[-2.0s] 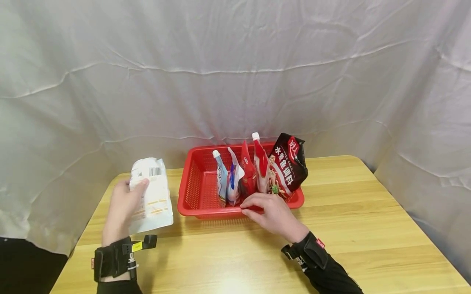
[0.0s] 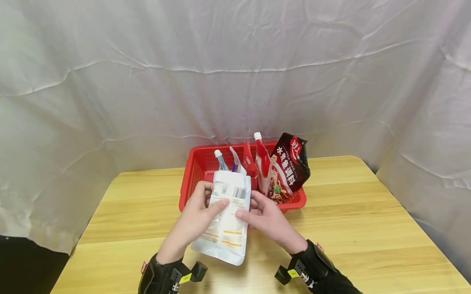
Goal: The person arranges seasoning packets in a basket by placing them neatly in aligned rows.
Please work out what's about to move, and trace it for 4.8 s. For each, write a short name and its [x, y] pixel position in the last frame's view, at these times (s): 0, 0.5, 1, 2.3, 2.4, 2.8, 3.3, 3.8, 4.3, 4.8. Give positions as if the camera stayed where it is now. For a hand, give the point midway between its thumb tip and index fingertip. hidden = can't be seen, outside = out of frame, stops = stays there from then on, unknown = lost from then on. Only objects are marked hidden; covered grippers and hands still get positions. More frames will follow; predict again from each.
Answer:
white and light blue salt pouch: [225, 216] [228, 216] [238, 204] [246, 198] [245, 200] [239, 209] [239, 220] [245, 223] [246, 220] [250, 205]
left hand: [224, 197] [227, 197] [229, 196] [231, 210] [228, 209] [225, 204] [228, 205] [236, 207] [239, 205] [226, 186]
right hand: [239, 203] [238, 206] [246, 199] [254, 200] [252, 202] [259, 193] [254, 194] [250, 199] [252, 196] [264, 186]

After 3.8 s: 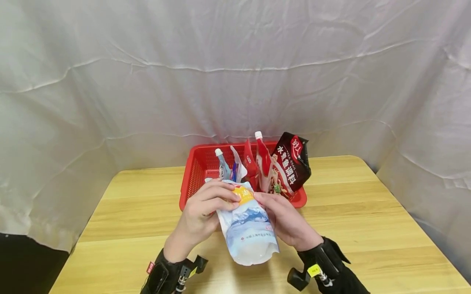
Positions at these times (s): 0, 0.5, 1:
white and light blue salt pouch: [246, 222] [247, 220] [251, 205]
left hand: [237, 206] [240, 204] [227, 185]
right hand: [250, 198] [253, 196] [264, 186]

